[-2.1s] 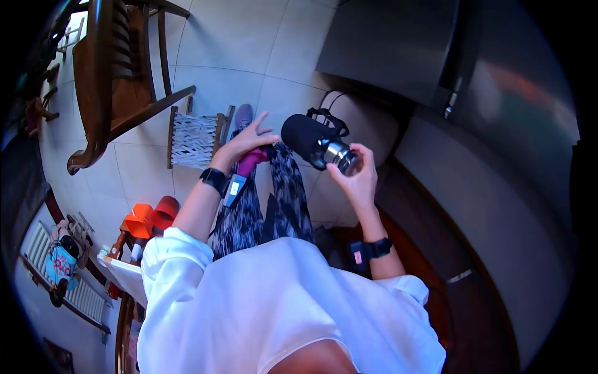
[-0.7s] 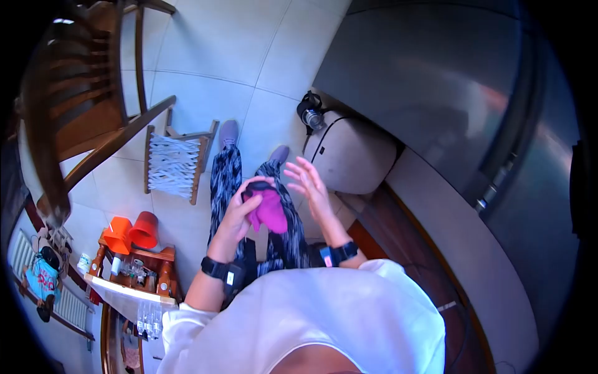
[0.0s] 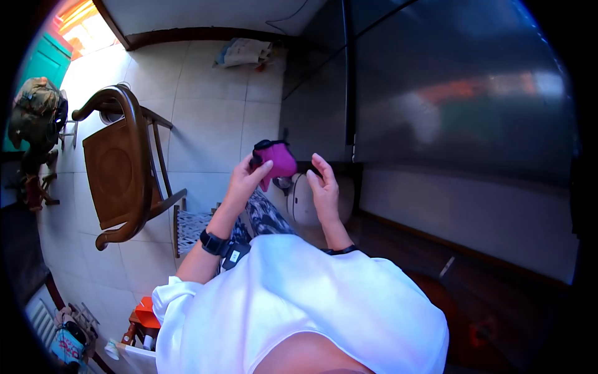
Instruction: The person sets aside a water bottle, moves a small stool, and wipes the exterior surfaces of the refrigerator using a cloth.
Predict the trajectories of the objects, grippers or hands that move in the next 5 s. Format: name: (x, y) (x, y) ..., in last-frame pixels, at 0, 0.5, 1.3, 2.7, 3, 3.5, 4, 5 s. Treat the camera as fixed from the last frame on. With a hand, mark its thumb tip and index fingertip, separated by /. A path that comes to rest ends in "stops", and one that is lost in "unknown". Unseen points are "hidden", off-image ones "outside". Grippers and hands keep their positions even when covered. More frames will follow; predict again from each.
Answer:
pink and black cloth: (275, 161) (315, 120) (358, 70) (371, 113) (376, 134) (367, 77) (330, 92) (270, 108)
small wooden stool with woven seat: (192, 232) (192, 232) (192, 232) (192, 232) (192, 232) (192, 232) (192, 232) (199, 246)
left hand: (270, 164)/(272, 160) (302, 118)/(301, 118) (188, 39)/(193, 43) (331, 8)/(333, 16) (347, 16)/(347, 26) (345, 31)/(344, 40) (333, 85)/(322, 95) (277, 110)/(273, 108)
right hand: (310, 172)/(313, 157) (319, 122)/(309, 119) (368, 72)/(364, 67) (373, 97)/(374, 121) (379, 117)/(380, 146) (362, 68)/(372, 91) (325, 87)/(328, 94) (218, 229)/(200, 230)

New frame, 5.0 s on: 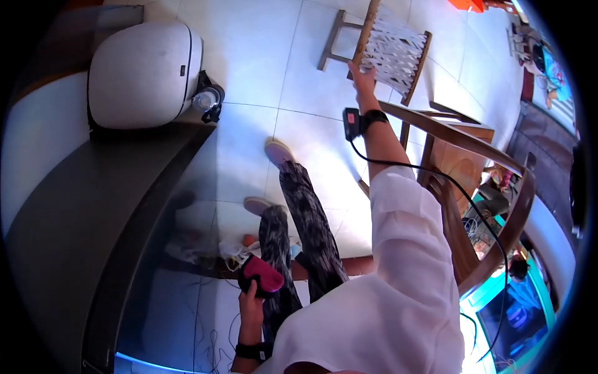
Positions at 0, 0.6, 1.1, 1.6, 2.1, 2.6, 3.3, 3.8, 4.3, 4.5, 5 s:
pink and black cloth: (261, 277) (253, 274) (261, 255) (253, 252) (241, 229) (241, 233) (250, 240) (240, 273) (211, 349) outside (163, 348)
small wooden stool with woven seat: (390, 51) (342, 123) (359, 172) (349, 213) (334, 227) (325, 213) (338, 200) hidden hidden hidden hidden
left hand: (252, 280)/(255, 272) (245, 279)/(246, 270) (253, 260)/(254, 253) (247, 257)/(247, 249) (237, 233)/(240, 230) (245, 239)/(241, 237) (256, 246)/(248, 242) (242, 280)/(232, 270) (256, 322)/(243, 324) (251, 313)/(241, 317) (249, 302)/(240, 302)
right hand: (348, 62)/(373, 68) (309, 168)/(332, 155) (335, 134)/(353, 121) (330, 191)/(339, 183) (311, 218)/(313, 218) (311, 217)/(312, 217) (326, 212)/(325, 209) (264, 248)/(255, 236) (225, 360)/(197, 354) (178, 367)/(166, 373) (177, 353)/(152, 338)

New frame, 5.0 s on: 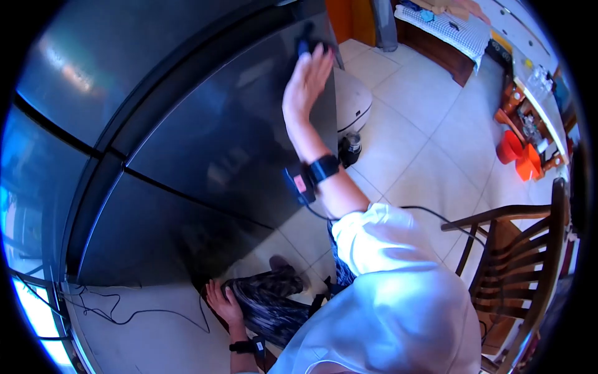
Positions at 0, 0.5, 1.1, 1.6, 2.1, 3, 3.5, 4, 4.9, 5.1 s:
pink and black cloth: (311, 50) (319, 151) (310, 88) outside (253, 16) (262, 39) (121, 152) (277, 31) (141, 143) (248, 87)
left hand: (227, 288)/(218, 281) (231, 279)/(223, 272) (234, 276)/(226, 268) (233, 280)/(227, 271) (233, 282)/(225, 273) (231, 287)/(221, 279) (234, 280)/(226, 273) stops
right hand: (305, 58)/(321, 46) (317, 147)/(322, 152) (294, 103)/(308, 85) outside (232, 27)/outside (265, 38)/(256, 32) (133, 181)/(117, 168) (267, 50)/(254, 29) (160, 166)/(132, 166) (241, 126)/(230, 102)

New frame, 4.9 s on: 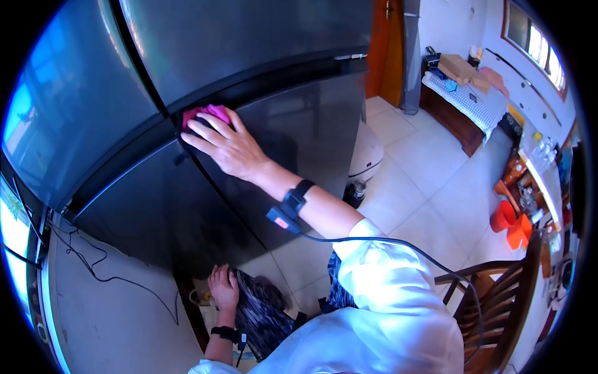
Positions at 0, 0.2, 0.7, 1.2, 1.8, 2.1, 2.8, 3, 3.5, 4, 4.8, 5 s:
pink and black cloth: (206, 121) (299, 112) (244, 116) (150, 146) (80, 205) (104, 182) (106, 179) (116, 182) (183, 143) (242, 216) (216, 254) (214, 264)
left hand: (231, 275)/(227, 266) (229, 276)/(224, 267) (231, 271)/(225, 263) (230, 275)/(223, 265) (228, 277)/(221, 268) (231, 274)/(224, 265) (232, 273)/(225, 263) (230, 275)/(223, 266) (230, 274)/(223, 264) (230, 272)/(223, 264) (209, 252)/(226, 249) (197, 258)/(208, 253)
right hand: (212, 146)/(191, 135) (283, 141)/(282, 118) (215, 144)/(220, 115) (153, 168)/(135, 157) (86, 218)/(72, 215) (110, 194)/(94, 189) (112, 196)/(95, 189) (134, 200)/(111, 197) (191, 167)/(169, 158) (255, 224)/(244, 222) (212, 242)/(212, 250) (255, 249)/(253, 239)

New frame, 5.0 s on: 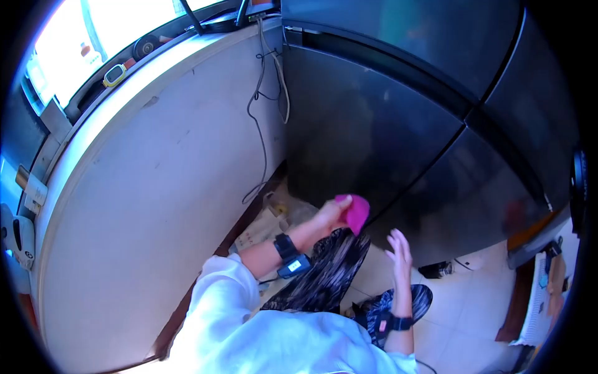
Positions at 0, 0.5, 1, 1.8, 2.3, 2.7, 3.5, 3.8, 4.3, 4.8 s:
pink and black cloth: (352, 212) (325, 97) (293, 51) (334, 68) (312, 52) (345, 120) (304, 89) (314, 153) (421, 101) (386, 190)
left hand: (350, 195)/(356, 200) (343, 105)/(327, 83) (313, 50)/(287, 39) (359, 83)/(336, 61) (330, 62)/(315, 50) (362, 127)/(350, 114) (314, 95)/(303, 80) (323, 155)/(316, 153) (433, 124)/(441, 106) (380, 192)/(402, 201)
right hand: (398, 240)/(397, 230) (416, 293)/(428, 290) (416, 294)/(426, 290) (415, 292)/(425, 287) (416, 293)/(425, 288) (414, 292)/(425, 285) (416, 299)/(426, 295) stops

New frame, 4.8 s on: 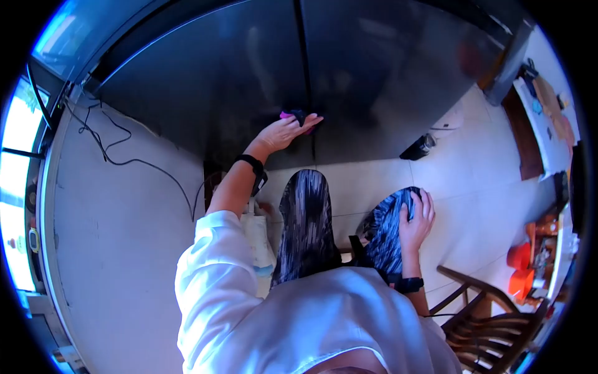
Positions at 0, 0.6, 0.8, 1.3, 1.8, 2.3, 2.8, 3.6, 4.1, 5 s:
pink and black cloth: (296, 120) (289, 53) (296, 86) (305, 130) (280, 102) (238, 146) (182, 136) (175, 95) (269, 144) (221, 168)
left hand: (292, 126)/(320, 119) (302, 68)/(301, 51) (300, 98)/(312, 85) (295, 138)/(316, 130) (294, 111)/(298, 103) (240, 155)/(249, 142) (194, 131)/(179, 139) (187, 93)/(169, 89) (273, 156)/(280, 144) (210, 161)/(220, 158)
right hand: (408, 206)/(415, 194) (412, 204)/(418, 193) (411, 203)/(417, 191) (409, 204)/(415, 193) (400, 198)/(405, 187) (400, 203)/(404, 193) (386, 198)/(390, 187) (362, 210)/(366, 196) (355, 201)/(358, 188) (373, 197)/(379, 190)

